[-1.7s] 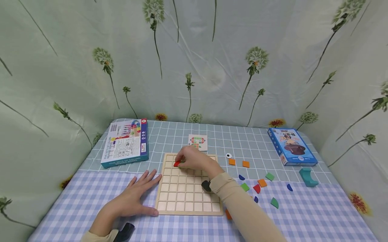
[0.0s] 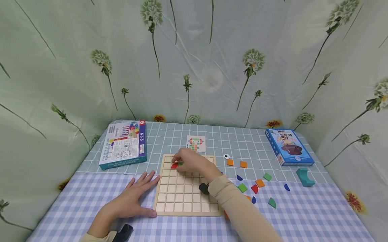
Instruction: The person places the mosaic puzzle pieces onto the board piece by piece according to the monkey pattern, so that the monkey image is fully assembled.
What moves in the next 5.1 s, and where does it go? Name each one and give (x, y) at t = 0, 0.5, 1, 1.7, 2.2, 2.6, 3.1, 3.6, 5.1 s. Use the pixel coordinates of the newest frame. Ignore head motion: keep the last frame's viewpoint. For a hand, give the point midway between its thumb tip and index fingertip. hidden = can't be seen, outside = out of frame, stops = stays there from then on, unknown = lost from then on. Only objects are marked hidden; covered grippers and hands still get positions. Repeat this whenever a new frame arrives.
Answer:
orange square tile: (230, 163) (230, 163) (230, 163) (230, 163) (230, 162) (230, 162) (229, 162) (219, 163) (175, 172)
right hand: (172, 167) (190, 163) (216, 161) (231, 164) (231, 164) (231, 164) (230, 164) (220, 165) (175, 174)

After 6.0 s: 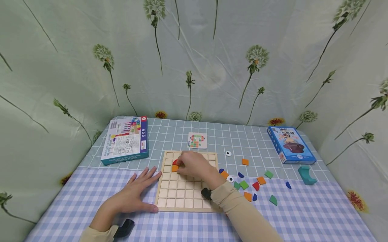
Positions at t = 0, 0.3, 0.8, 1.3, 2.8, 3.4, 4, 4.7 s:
red quarter-circle tile: hidden hidden hidden hidden (222, 180) (223, 179) (225, 178) (205, 174)
right hand: (175, 170) (176, 170) (176, 170) (182, 169) (220, 184) (222, 184) (224, 183) (205, 178)

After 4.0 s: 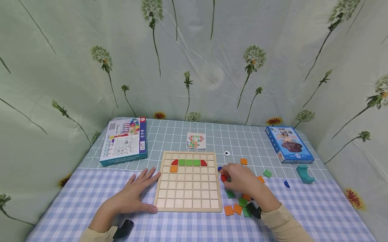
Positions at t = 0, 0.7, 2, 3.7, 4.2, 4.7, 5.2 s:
red quarter-circle tile: (224, 177) (203, 174) (173, 176) stops
right hand: (223, 182) (204, 178) (174, 180) (172, 180) (181, 164) (181, 164) (196, 161)

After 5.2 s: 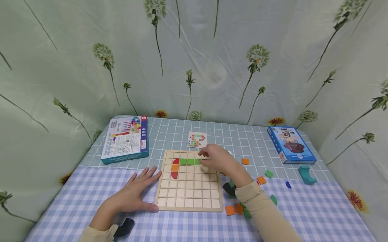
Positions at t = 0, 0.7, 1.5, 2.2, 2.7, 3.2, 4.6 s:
right hand: (198, 161) (229, 174) (243, 200) (233, 190) (231, 190) (231, 189) (240, 204)

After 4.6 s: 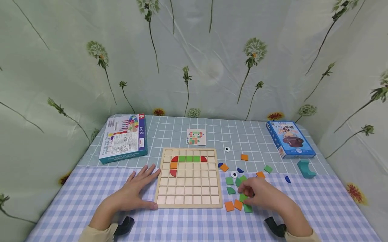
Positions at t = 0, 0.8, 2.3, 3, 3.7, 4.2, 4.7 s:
lime green square tile: (243, 198) (244, 195) (186, 173) (182, 173) stops
right hand: (239, 201) (241, 199) (183, 176) (180, 176) (178, 176) (181, 172) (212, 164)

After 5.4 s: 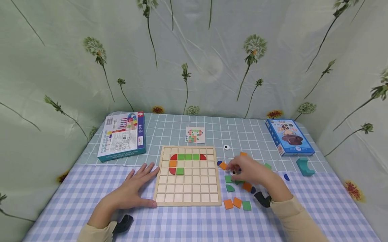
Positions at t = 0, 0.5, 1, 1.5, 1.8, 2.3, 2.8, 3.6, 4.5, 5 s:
green square tile: (229, 179) (229, 179) (229, 180) (226, 177) (219, 175) (204, 172) (197, 171) stops
right hand: (227, 177) (227, 183) (227, 184) (226, 181) (217, 177) (203, 174) (195, 173) (193, 174) (204, 172) (229, 169)

